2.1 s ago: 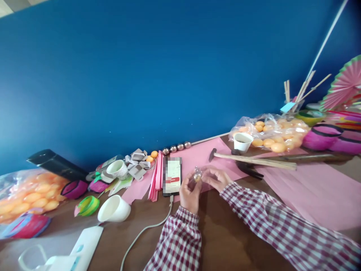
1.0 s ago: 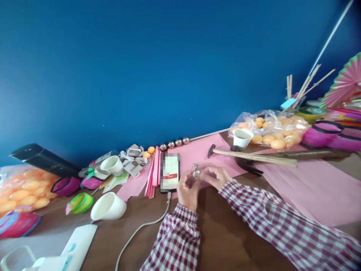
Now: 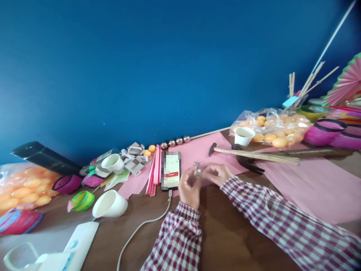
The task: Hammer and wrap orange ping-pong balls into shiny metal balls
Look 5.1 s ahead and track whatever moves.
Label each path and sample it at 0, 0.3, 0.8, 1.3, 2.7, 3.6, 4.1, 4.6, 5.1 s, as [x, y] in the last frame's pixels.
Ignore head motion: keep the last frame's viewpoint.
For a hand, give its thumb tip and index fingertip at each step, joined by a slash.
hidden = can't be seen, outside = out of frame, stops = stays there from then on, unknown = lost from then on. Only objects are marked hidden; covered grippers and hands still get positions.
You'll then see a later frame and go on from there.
left hand: [203, 177]/[196, 168] [204, 177]/[196, 168] [203, 177]/[196, 168] [202, 177]/[196, 168] [201, 174]/[194, 165] [198, 174]/[194, 164] [201, 176]/[197, 168] [197, 174]/[195, 166] [197, 173]/[197, 166]
right hand: [202, 175]/[203, 176] [201, 176]/[204, 174] [202, 176]/[199, 167] [202, 176]/[199, 168] [203, 174]/[198, 165] [204, 170]/[200, 165] [206, 173]/[203, 168] [204, 171]/[201, 166] [204, 175]/[199, 166]

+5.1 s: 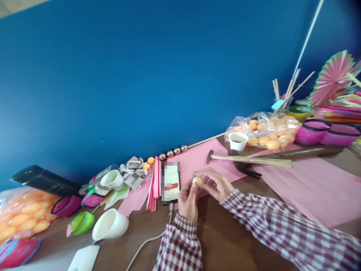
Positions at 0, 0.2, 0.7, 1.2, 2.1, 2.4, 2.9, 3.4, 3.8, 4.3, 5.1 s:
orange ping-pong ball with shiny metal wrap: [197, 181] [198, 181] [198, 182] [197, 181] [194, 183] [191, 184] [189, 182] [187, 182] [186, 183] [190, 183] [210, 191]
small hammer with light wooden handle: [246, 160] [246, 160] [246, 160] [246, 160] [248, 161] [239, 170] [235, 174] [234, 175] [233, 176] [243, 168] [233, 170]
left hand: [195, 184]/[195, 176] [196, 184]/[196, 176] [195, 184]/[195, 175] [195, 183]/[192, 174] [198, 186]/[190, 176] [195, 185]/[189, 177] [190, 183]/[190, 179] [186, 182]/[189, 180] [185, 182]/[191, 181] [188, 183]/[191, 181] [218, 198]/[211, 181]
right hand: [202, 186]/[197, 176] [203, 185]/[196, 175] [203, 187]/[196, 172] [202, 187]/[197, 168] [237, 158]/[238, 159] [232, 166]/[231, 166] [227, 173]/[226, 171] [227, 173]/[225, 172] [226, 174]/[225, 172] [229, 166]/[230, 162] [227, 171]/[226, 166]

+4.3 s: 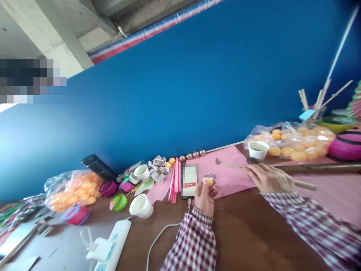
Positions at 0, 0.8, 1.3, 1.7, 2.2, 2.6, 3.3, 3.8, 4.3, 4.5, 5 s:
orange ping-pong ball with shiny metal wrap: [208, 181] [227, 188] [228, 197] [228, 197] [223, 194] [221, 196] [227, 202] [216, 192] stops
small hammer with light wooden handle: [262, 174] [252, 176] [252, 183] stops
left hand: [207, 181]/[209, 180] [235, 195]/[228, 180] [232, 201]/[226, 187] [233, 200]/[226, 189] [228, 199]/[219, 186] [229, 200]/[220, 191] [232, 204]/[227, 198] [222, 196]/[215, 184] stops
right hand: [248, 171]/[249, 167] [245, 175]/[244, 171] [244, 177]/[241, 173] [307, 161]/[318, 141] unknown

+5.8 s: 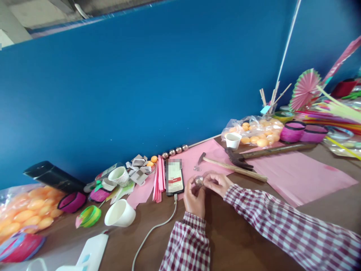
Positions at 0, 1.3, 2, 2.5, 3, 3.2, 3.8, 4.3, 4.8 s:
right hand: [204, 183]/[204, 185] [204, 183]/[205, 186] [204, 183]/[203, 178] [203, 183]/[203, 178] [203, 183]/[203, 178] [204, 183]/[203, 179] [204, 182]/[203, 178] [206, 187]/[198, 178] [208, 186]/[198, 177]

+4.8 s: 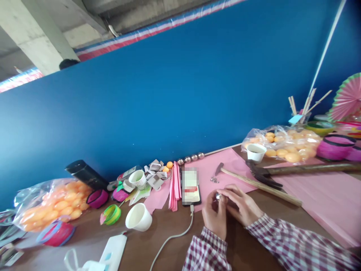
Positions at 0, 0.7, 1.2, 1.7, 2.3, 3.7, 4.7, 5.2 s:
orange ping-pong ball with shiny metal wrap: [219, 196] [224, 188] [225, 188] [224, 187] [224, 189] [225, 185] [221, 184] [222, 184]
left hand: [223, 197]/[220, 190] [220, 186]/[219, 180] [221, 191]/[216, 184] [220, 189]/[218, 183] [224, 188]/[218, 183] [218, 186]/[218, 181] [217, 184]/[217, 179] [220, 185]/[217, 178]
right hand: [228, 202]/[218, 191] [225, 191]/[220, 184] [228, 194]/[221, 180] [228, 194]/[222, 180] [228, 192]/[221, 180] [226, 190]/[224, 180] [226, 188]/[223, 178] [226, 188]/[221, 178]

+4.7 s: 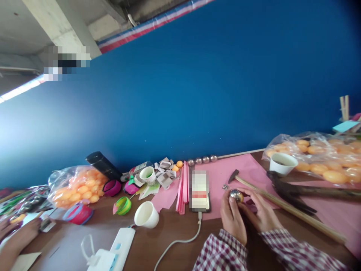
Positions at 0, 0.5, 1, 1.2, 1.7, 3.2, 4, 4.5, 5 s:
orange ping-pong ball with shiny metal wrap: [236, 196] [237, 196] [222, 195] [225, 194] [241, 201] [237, 195] [229, 196] [223, 194] [224, 195]
small hammer with light wooden handle: [279, 202] [279, 202] [279, 202] [279, 202] [279, 202] [279, 202] [277, 200] [277, 195] [283, 205]
left hand: [231, 197]/[231, 189] [235, 198]/[232, 189] [221, 195]/[218, 190] [224, 195]/[222, 190] [241, 200]/[239, 194] [237, 199]/[232, 188] [238, 199]/[225, 189] [230, 196]/[218, 186] [231, 196]/[221, 187]
right hand: [241, 201]/[238, 189] [241, 202]/[236, 189] [252, 194]/[245, 182] [249, 196]/[242, 186] [248, 195]/[242, 189] [245, 195]/[237, 189] [266, 191]/[260, 190] [273, 194]/[262, 185] [268, 200]/[259, 190]

